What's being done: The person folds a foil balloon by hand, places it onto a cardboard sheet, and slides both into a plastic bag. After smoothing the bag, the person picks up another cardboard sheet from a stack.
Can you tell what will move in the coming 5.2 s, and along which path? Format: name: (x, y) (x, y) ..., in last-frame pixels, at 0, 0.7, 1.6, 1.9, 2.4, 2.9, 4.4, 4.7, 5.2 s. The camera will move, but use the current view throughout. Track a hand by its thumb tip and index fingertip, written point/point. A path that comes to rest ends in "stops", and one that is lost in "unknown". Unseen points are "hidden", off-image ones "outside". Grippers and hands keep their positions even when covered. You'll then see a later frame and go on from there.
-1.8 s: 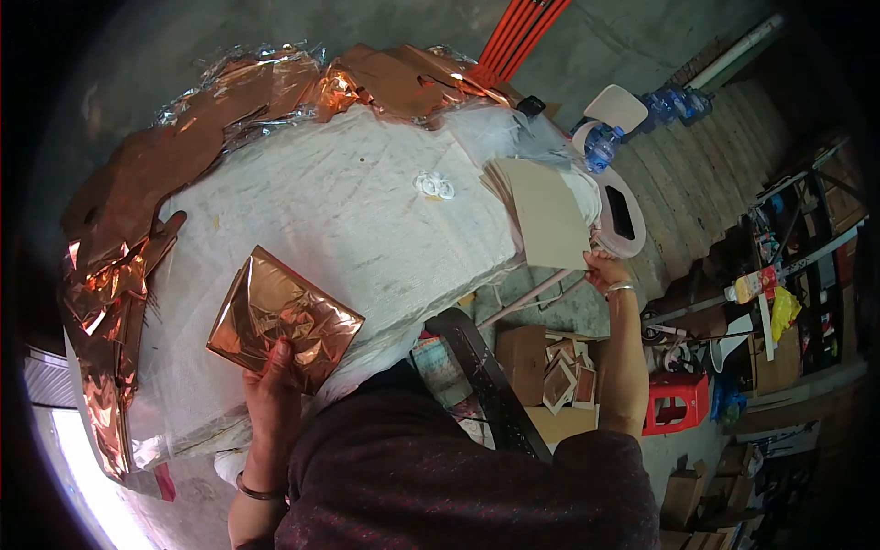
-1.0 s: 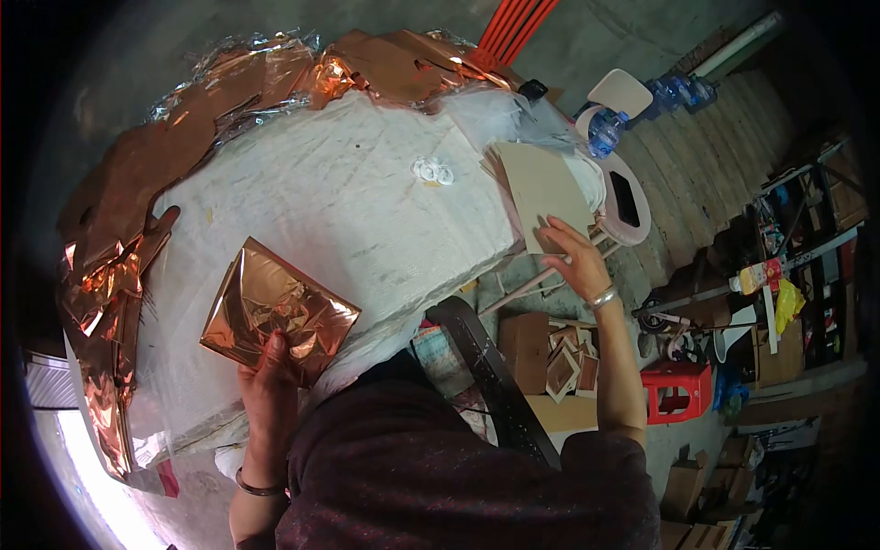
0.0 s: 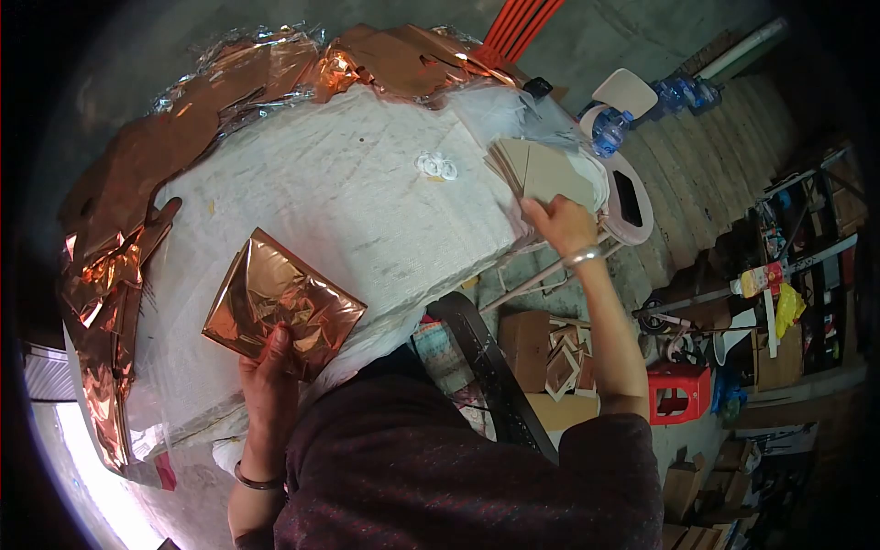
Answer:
folded copper foil balloon: (282, 305) (281, 306) (281, 305) (282, 305) (281, 305) (282, 305) (288, 313) (302, 318) (270, 343)
cardboard backing sheet: hidden hidden hidden (542, 183) (543, 182) (544, 182) (473, 206) (482, 205) (307, 288)
left hand: (277, 329)/(285, 327) (278, 329)/(284, 329) (277, 330)/(282, 324) (278, 333)/(282, 321) (278, 332)/(282, 319) (278, 329)/(284, 325) (285, 338)/(290, 330) (296, 344)/(297, 332) (275, 375)/(277, 367)
right hand: (526, 208)/(553, 216) (541, 219)/(551, 223) (553, 216)/(553, 223) (543, 229)/(553, 231) (538, 236)/(552, 231) (534, 228)/(547, 225) (555, 227)/(560, 231) (506, 245)/(503, 249) (375, 354)/(372, 351)

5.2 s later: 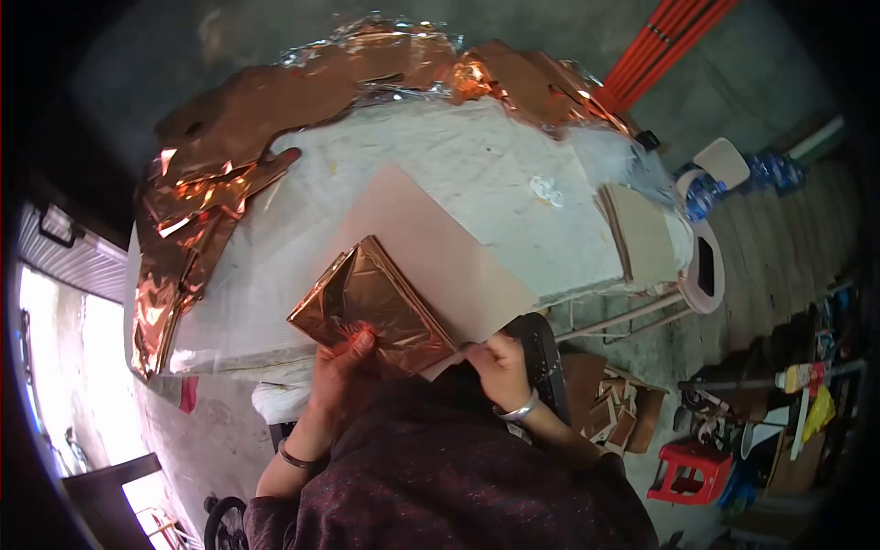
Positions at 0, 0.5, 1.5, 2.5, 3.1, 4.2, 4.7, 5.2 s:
folded copper foil balloon: (371, 307) (348, 333) (327, 325) (375, 274) (383, 260) (436, 251) (430, 259) (430, 259)
cardboard backing sheet: (417, 268) (410, 308) (374, 283) (441, 252) (431, 259) stops
cardboard backing sheet: hidden hidden (422, 239) (650, 233) stops
left hand: (367, 337)/(370, 330) (344, 355)/(346, 335) (324, 349)/(327, 330) (364, 294)/(375, 298) (372, 273)/(377, 272) (441, 257)/(438, 260) (419, 258)/(411, 220) (444, 303)/(423, 222)
right hand: (463, 346)/(459, 343) (475, 349)/(433, 317) (442, 313)/(470, 316) (651, 208)/(656, 200) (555, 213)/(555, 208) (452, 253)/(458, 209) (436, 270)/(442, 219) (438, 265)/(444, 218)

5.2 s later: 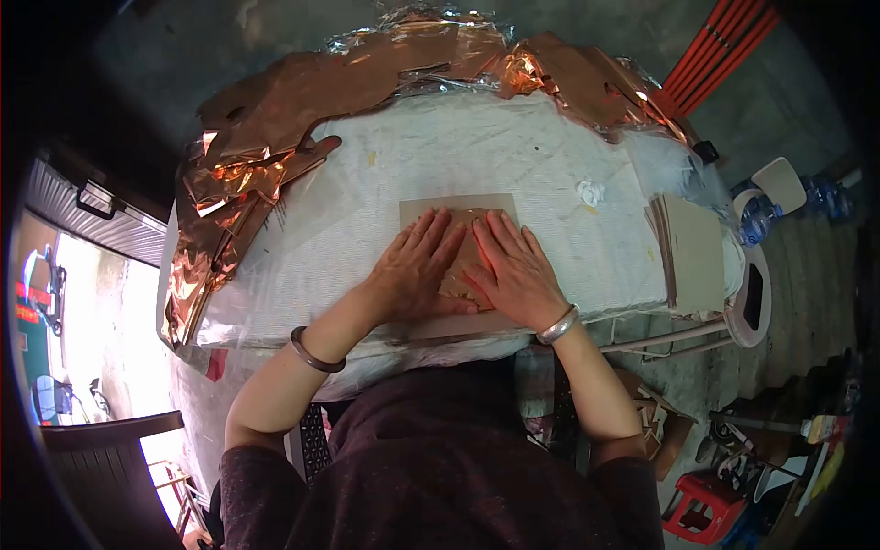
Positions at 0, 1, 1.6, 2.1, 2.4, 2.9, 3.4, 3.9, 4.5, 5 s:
folded copper foil balloon: (462, 261) (476, 258) (471, 258) (521, 235) (538, 288) (539, 344) (518, 308) (513, 307) (488, 303) (506, 302)
cardboard backing sheet: (459, 264) (473, 261) (473, 261) (514, 238) (531, 290) (534, 350) (512, 308) (509, 307) (488, 299) (504, 297)
clear plastic bag: hidden hidden hidden (307, 261) (351, 277) (371, 292) (371, 298) (376, 289) (355, 268) (372, 266)
left hand: (471, 309)/(458, 222) (469, 306)/(453, 221) (466, 308)/(449, 223) (356, 324)/(345, 276) (384, 341)/(395, 313) (397, 358)/(413, 342) (404, 395)/(416, 381) (404, 349)/(433, 343) (398, 362)/(429, 360) (398, 325)/(425, 334)
right hand: (470, 269)/(481, 220) (523, 240)/(521, 255) (498, 250)/(498, 254) (545, 236)/(541, 231) (565, 289)/(562, 289) (563, 334)/(553, 329) (541, 311)/(534, 303) (538, 310)/(535, 315) (516, 315)/(511, 330) (533, 315)/(526, 321)

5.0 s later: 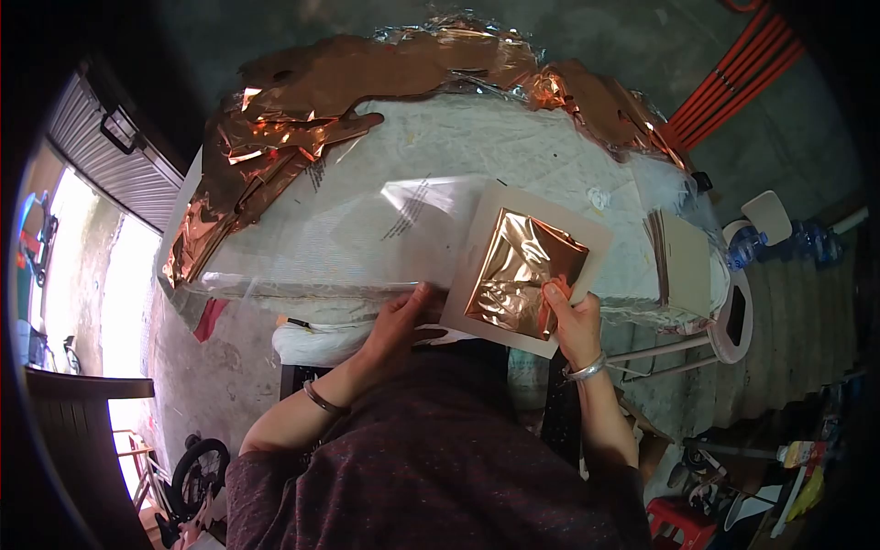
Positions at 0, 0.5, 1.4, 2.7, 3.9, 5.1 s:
folded copper foil balloon: (525, 274) (529, 290) (524, 301) (517, 280) (511, 276) (494, 275)
cardboard backing sheet: (524, 269) (525, 289) (518, 298) (514, 278) (513, 269) (499, 269)
clear plastic bag: (406, 227) (396, 239) (396, 246) (387, 246) (377, 240) (374, 244)
left hand: (423, 285)/(444, 301) (418, 303)/(443, 305) (417, 311)/(440, 303) (417, 317)/(428, 306) (400, 308)/(423, 303) (407, 319)/(427, 321)
right hand: (548, 289)/(541, 294) (551, 299)/(545, 303) (547, 307)/(543, 309) (540, 289)/(534, 295) (536, 293)/(534, 304) (520, 293)/(518, 304)

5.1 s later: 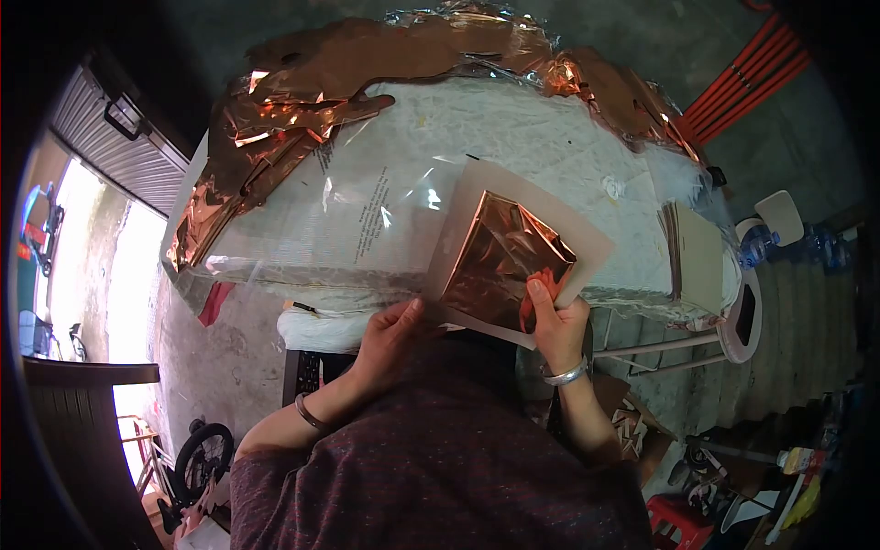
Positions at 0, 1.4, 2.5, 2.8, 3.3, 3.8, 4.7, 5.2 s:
folded copper foil balloon: (506, 261) (512, 253) (501, 210) (501, 207) (501, 209) (517, 215) (491, 237) (533, 238)
cardboard backing sheet: (512, 256) (515, 249) (499, 211) (499, 207) (497, 210) (514, 214) (490, 240) (529, 239)
clear plastic bag: (382, 227) (400, 222) (400, 233) (400, 230) (407, 233) (418, 227) (431, 226) (439, 226)
left hand: (415, 304)/(436, 308) (435, 318)/(449, 336) (433, 163)/(444, 162) (435, 168)/(442, 165) (447, 219)/(467, 217) (477, 236)/(488, 196) unknown
right hand: (533, 281)/(530, 292) (533, 269)/(527, 279) (525, 201)/(523, 207) (520, 198)/(519, 206) (521, 198)/(519, 205) (532, 208)/(537, 223) (521, 228)/(515, 240) (566, 248)/(558, 251)

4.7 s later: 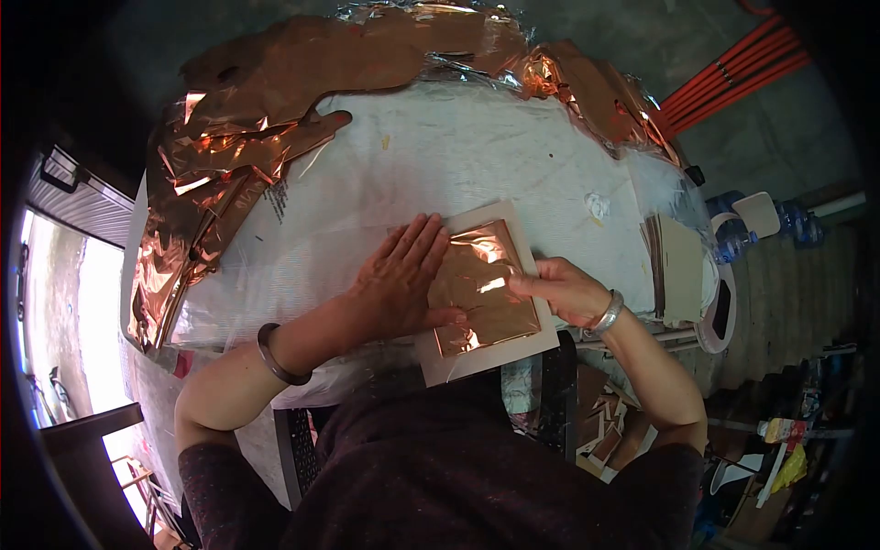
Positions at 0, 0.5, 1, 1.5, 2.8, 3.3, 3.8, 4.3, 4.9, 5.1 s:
folded copper foil balloon: (478, 287) (521, 280) (485, 291) (479, 293) (472, 298) (469, 291) (466, 277) (447, 272) (437, 274) (433, 268)
cardboard backing sheet: (477, 291) (517, 282) (483, 292) (473, 294) (467, 298) (462, 291) (461, 277) (443, 269) (434, 271) (429, 266)
clear plastic bag: (413, 285) (422, 285) (416, 290) (418, 292) (444, 293) (451, 288) (455, 269) (440, 265) (432, 265) (427, 256)
right hand: (511, 278)/(504, 288) (557, 292)/(548, 293) (522, 300)/(511, 301) (518, 241)/(510, 252) (513, 297)/(504, 293) (507, 294)/(497, 292) (510, 288)/(500, 284) (489, 323)/(467, 304) (525, 295)/(527, 265) (507, 303)/(506, 271)

